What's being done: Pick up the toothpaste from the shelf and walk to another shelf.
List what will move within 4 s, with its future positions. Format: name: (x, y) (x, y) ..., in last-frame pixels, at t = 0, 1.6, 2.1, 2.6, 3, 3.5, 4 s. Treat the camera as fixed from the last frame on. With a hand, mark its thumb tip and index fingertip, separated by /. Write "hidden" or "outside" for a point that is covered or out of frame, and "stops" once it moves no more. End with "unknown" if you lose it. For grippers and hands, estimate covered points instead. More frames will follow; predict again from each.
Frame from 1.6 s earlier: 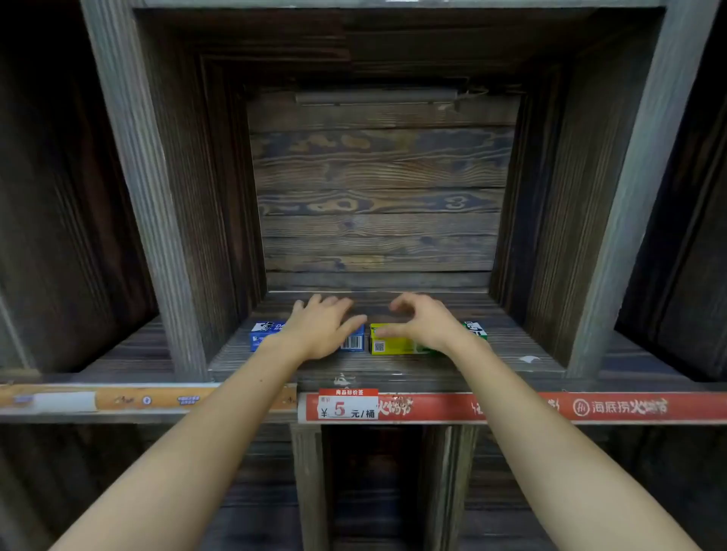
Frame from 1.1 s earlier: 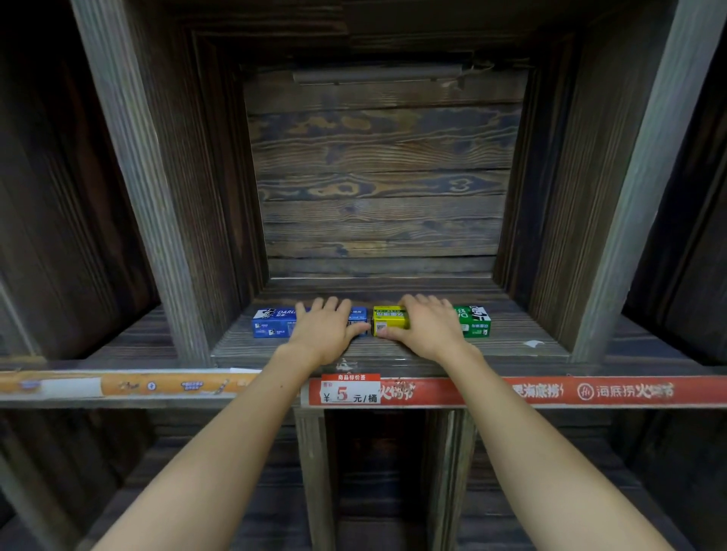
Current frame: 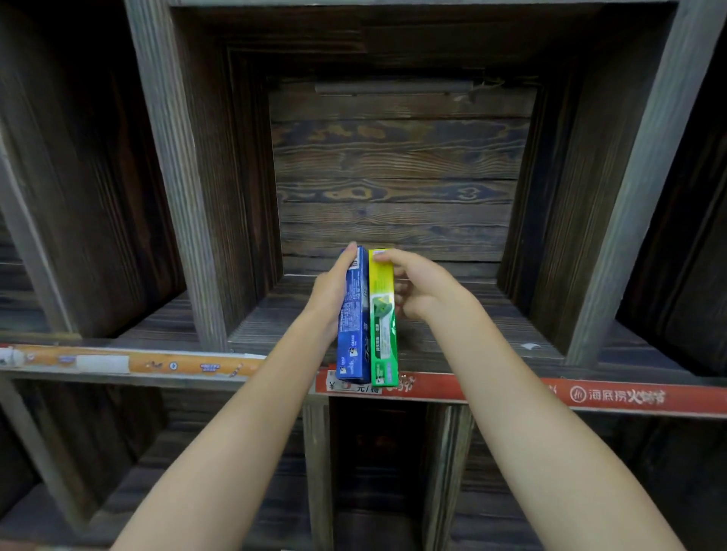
blue Darlie toothpaste box: (353, 315) (502, 518) outside hidden hidden hidden hidden
left hand: (364, 245)/(371, 271) (552, 467)/(560, 491) outside unknown

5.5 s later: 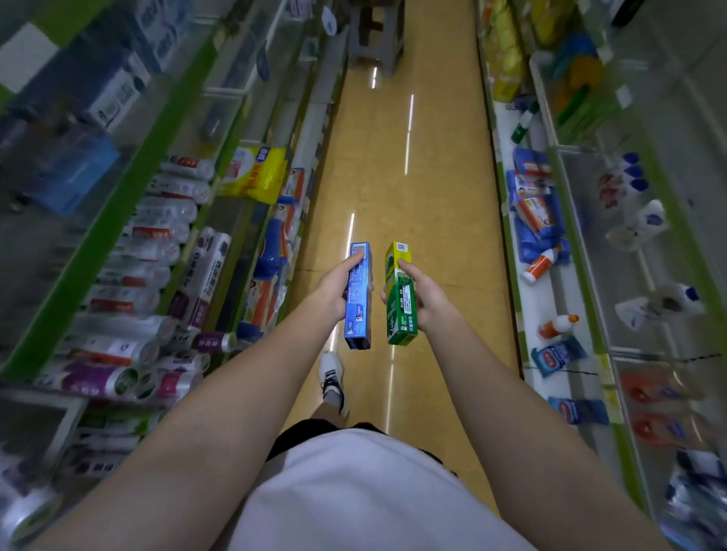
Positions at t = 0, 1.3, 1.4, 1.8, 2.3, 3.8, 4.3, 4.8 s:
blue Darlie toothpaste box: (358, 295) (445, 96) (451, 87) (467, 55) (488, 2) outside outside outside
green and yellow Darlie toothpaste box: (400, 293) (474, 98) (479, 92) (503, 45) (523, 3) outside outside outside
left hand: (369, 253)/(374, 273) (439, 66)/(449, 90) (449, 57)/(455, 82) (470, 35)/(472, 51) outside outside outside outside
right hand: (394, 262)/(389, 275) (475, 83)/(463, 95) (481, 77)/(468, 87) (500, 28)/(491, 41) outside outside outside outside

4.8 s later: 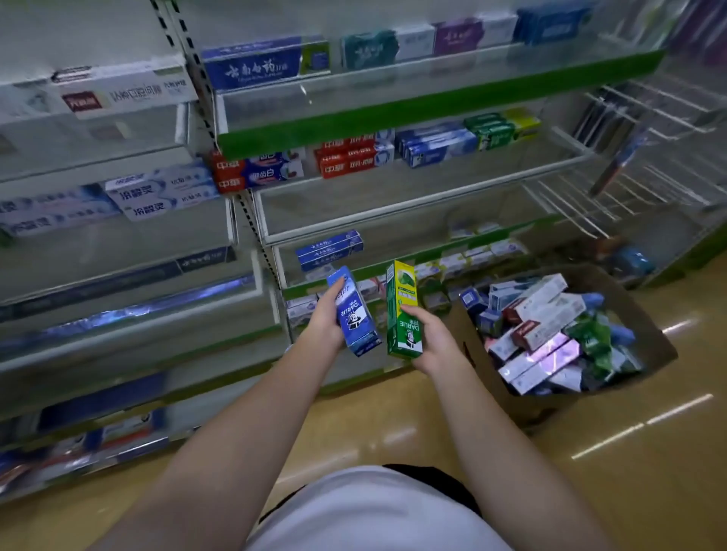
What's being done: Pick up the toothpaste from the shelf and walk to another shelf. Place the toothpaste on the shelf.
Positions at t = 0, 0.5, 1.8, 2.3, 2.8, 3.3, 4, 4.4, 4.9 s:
blue Darlie toothpaste box: (353, 311) (367, 295) (365, 218) (402, 183) (410, 181) (430, 171) (446, 165) (459, 158) (454, 166)
green and yellow Darlie toothpaste box: (403, 309) (402, 282) (424, 227) (448, 203) (444, 196) (463, 190) (477, 179) (482, 182) (477, 179)
left hand: (353, 279)/(360, 295) (364, 261)/(373, 274) (354, 212)/(345, 223) (368, 185)/(369, 194) (394, 190)/(390, 195) (414, 175)/(407, 174) (430, 187)/(421, 178) (439, 174)/(434, 169) (441, 185)/(425, 179)
right hand: (397, 311)/(392, 311) (395, 282)/(387, 284) (421, 224)/(412, 226) (447, 196)/(441, 197) (442, 192)/(436, 192) (462, 188)/(452, 191) (478, 172)/(466, 183) (481, 173)/(471, 188) (479, 174)/(465, 186)

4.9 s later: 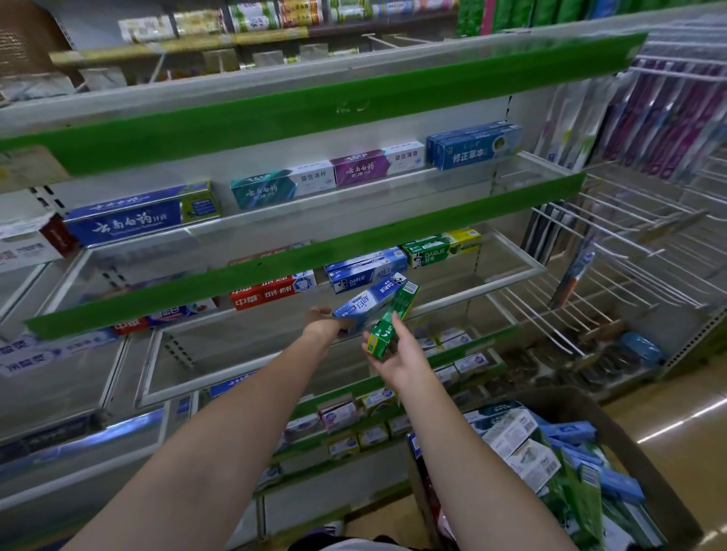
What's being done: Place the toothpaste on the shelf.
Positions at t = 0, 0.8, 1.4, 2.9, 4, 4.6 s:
blue Darlie toothpaste box: (370, 299) (372, 302) (341, 295) (375, 281) (374, 272) (372, 268)
green and yellow Darlie toothpaste box: (391, 318) (390, 320) (391, 315) (406, 300) stops
left hand: (354, 323)/(339, 314) (366, 311)/(360, 319) (368, 323)/(369, 315) (345, 304)/(330, 283) (356, 312)/(368, 271) (401, 300)/(394, 314)
right hand: (390, 315)/(381, 325) (389, 318)/(382, 327) (370, 316)/(378, 323) (384, 295)/(383, 312) (391, 300)/(390, 313) (397, 303)/(390, 307)

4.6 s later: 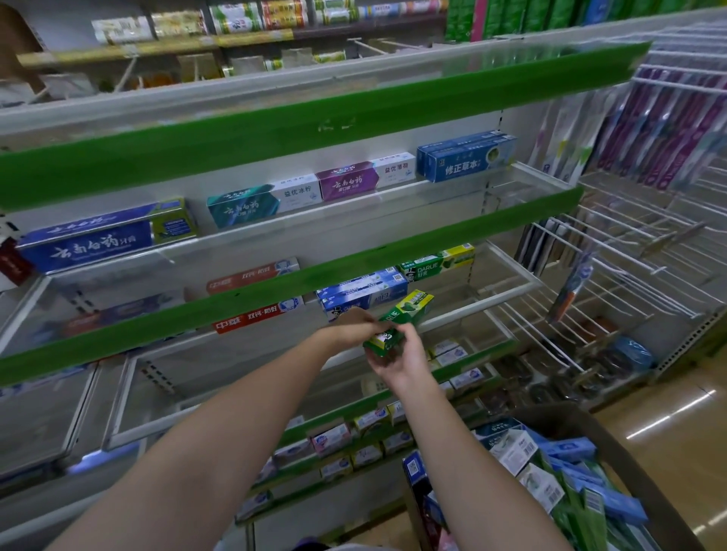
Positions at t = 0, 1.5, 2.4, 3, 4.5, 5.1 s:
green and yellow Darlie toothpaste box: (399, 323) (394, 309) (401, 312) (397, 306) (445, 275) (445, 271)
left hand: (394, 323)/(386, 337) (359, 312)/(366, 308) (369, 325)/(370, 311) (367, 307)/(359, 303) (385, 326)/(378, 300) (386, 319)/(378, 302)
right hand: (389, 327)/(382, 330) (410, 318)/(402, 324) (408, 316)/(402, 317) (406, 319)/(408, 320) (426, 299)/(438, 270) (426, 291)/(438, 267)

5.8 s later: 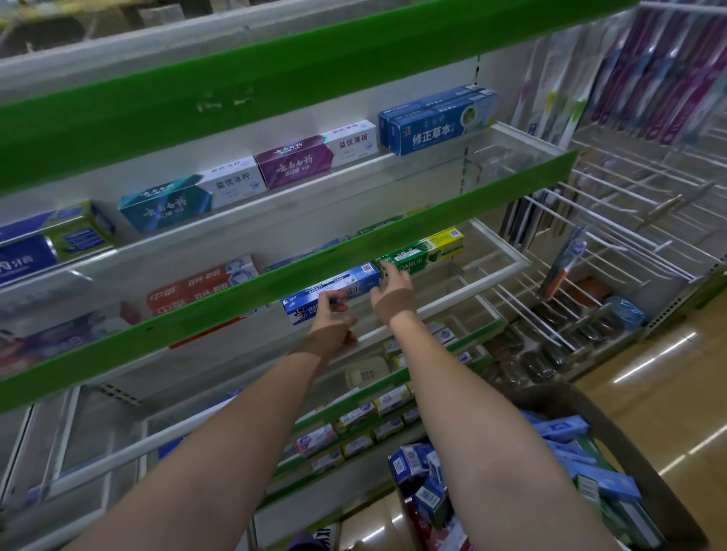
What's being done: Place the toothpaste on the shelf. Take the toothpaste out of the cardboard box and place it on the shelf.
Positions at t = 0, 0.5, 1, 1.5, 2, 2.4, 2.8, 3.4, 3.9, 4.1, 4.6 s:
white and red toothpaste box: hidden hidden hidden outside outside outside outside outside (532, 533) (528, 530) (537, 550)
left hand: (354, 319)/(347, 300) (352, 317)/(346, 300) (353, 317)/(346, 301) (349, 323)/(341, 305) (337, 334)/(341, 327) (357, 416)/(365, 423) outside outside outside/(471, 526) outside/(461, 524) outside
right hand: (376, 289)/(379, 264) (375, 299)/(378, 261) (368, 294)/(374, 268) (366, 310)/(389, 267) (391, 329)/(388, 321) (404, 417)/(398, 419) outside outside (537, 499)/(534, 481) (526, 505)/(520, 481) (529, 505)/(531, 494)

